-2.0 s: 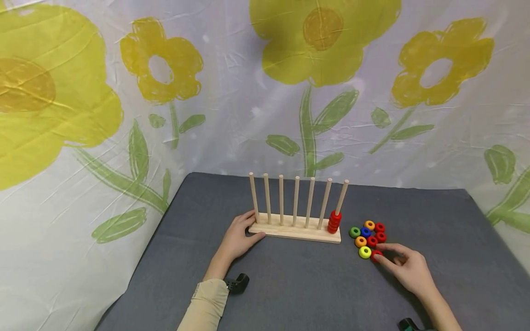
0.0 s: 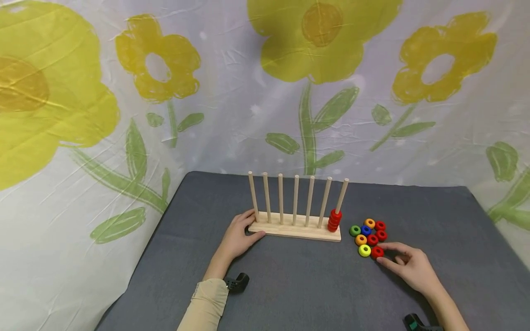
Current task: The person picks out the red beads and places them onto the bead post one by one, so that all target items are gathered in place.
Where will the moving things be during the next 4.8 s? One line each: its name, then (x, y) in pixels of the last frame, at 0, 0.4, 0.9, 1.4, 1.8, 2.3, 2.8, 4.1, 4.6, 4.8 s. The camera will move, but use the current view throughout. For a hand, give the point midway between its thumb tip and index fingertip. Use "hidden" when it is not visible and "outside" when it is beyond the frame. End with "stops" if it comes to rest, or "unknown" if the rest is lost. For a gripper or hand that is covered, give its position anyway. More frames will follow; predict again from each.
red wooden ring bead: (378, 252) (378, 250) (380, 247) (381, 243) (385, 240) (386, 239) (381, 237) (376, 230) (373, 227) (372, 224)
right hand: (369, 251) (369, 248) (371, 246) (371, 242) (376, 240) (376, 238) (371, 237) (366, 230) (363, 227) (362, 225)

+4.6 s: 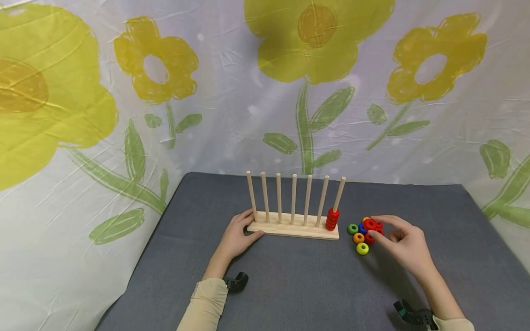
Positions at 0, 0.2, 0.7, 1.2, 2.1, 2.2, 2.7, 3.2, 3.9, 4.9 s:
red wooden ring bead: (370, 224) (369, 222) (365, 220) (364, 216) (361, 213) (361, 212) (358, 209) (356, 207) stops
right hand: (360, 225) (359, 223) (357, 221) (356, 217) (354, 214) (353, 213) (351, 211) (349, 208) stops

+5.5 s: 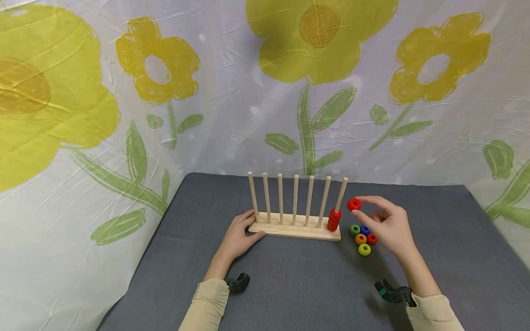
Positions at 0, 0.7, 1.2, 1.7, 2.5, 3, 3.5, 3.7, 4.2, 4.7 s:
red wooden ring bead: (354, 204) (353, 200) (352, 197) (354, 195) (353, 191) (352, 188) (352, 186) (352, 185) (353, 182) (350, 177)
right hand: (346, 205) (345, 201) (345, 198) (347, 197) (346, 193) (345, 191) (346, 189) (345, 187) (346, 184) (344, 179)

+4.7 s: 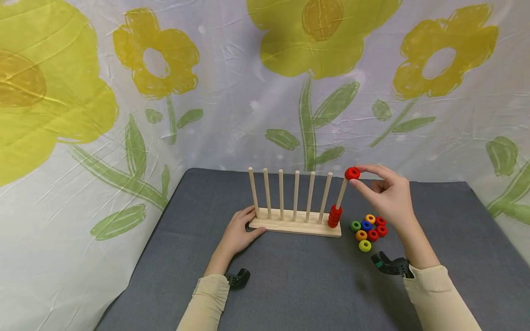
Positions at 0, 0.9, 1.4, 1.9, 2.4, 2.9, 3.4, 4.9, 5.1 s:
red wooden ring bead: (352, 173) (349, 172) (348, 172) (347, 176) (347, 177) (347, 177) (347, 176) (337, 205) (337, 205)

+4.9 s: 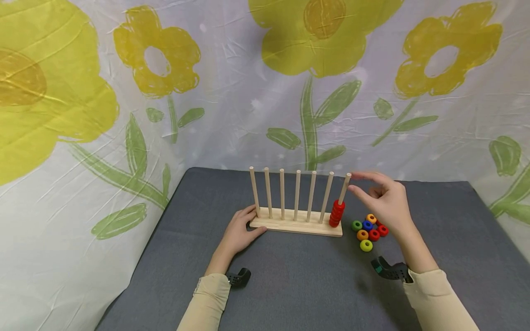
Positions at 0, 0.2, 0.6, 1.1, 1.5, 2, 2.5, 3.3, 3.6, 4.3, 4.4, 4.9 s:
right hand: (342, 181) (344, 184) (347, 190) (351, 197) (355, 201) (357, 205) (362, 213) (376, 222) (377, 224) (375, 228) stops

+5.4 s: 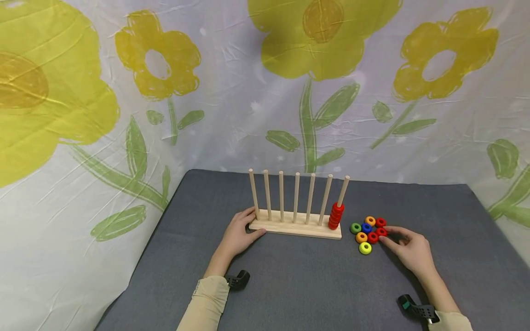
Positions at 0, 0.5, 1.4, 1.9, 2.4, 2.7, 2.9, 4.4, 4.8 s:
red wooden ring bead: (382, 232) (383, 229) (382, 221) (384, 216) (383, 216) (382, 216) (382, 216) (364, 203) (362, 201)
right hand: (373, 231) (373, 228) (373, 220) (375, 216) (374, 217) (373, 216) (373, 216) (357, 203) (355, 202)

